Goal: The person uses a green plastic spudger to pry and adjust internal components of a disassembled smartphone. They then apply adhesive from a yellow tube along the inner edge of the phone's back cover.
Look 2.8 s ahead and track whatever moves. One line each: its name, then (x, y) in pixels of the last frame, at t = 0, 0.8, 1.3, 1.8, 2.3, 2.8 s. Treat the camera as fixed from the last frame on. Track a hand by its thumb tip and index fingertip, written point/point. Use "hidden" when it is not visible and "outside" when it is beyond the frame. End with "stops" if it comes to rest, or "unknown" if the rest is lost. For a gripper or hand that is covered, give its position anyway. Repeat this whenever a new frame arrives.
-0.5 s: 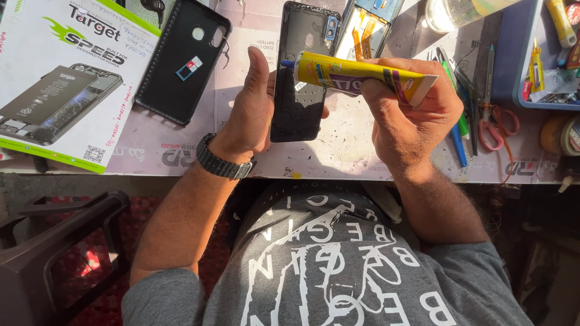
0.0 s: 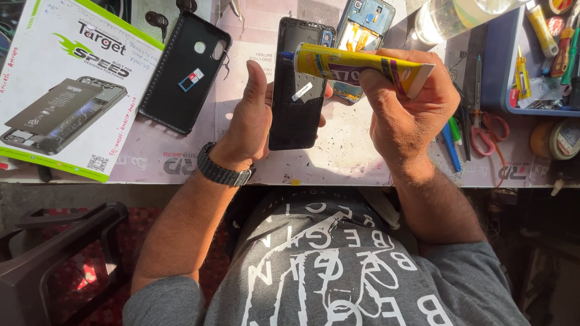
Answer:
yellow adhesive tube: (359, 69) (354, 104) (350, 110) (354, 95) (345, 124) (347, 115)
right hand: (372, 74)/(384, 63) (366, 109)/(374, 98) (361, 113)/(372, 99) (365, 101)/(378, 88) (357, 129)/(364, 113) (358, 119)/(366, 105)

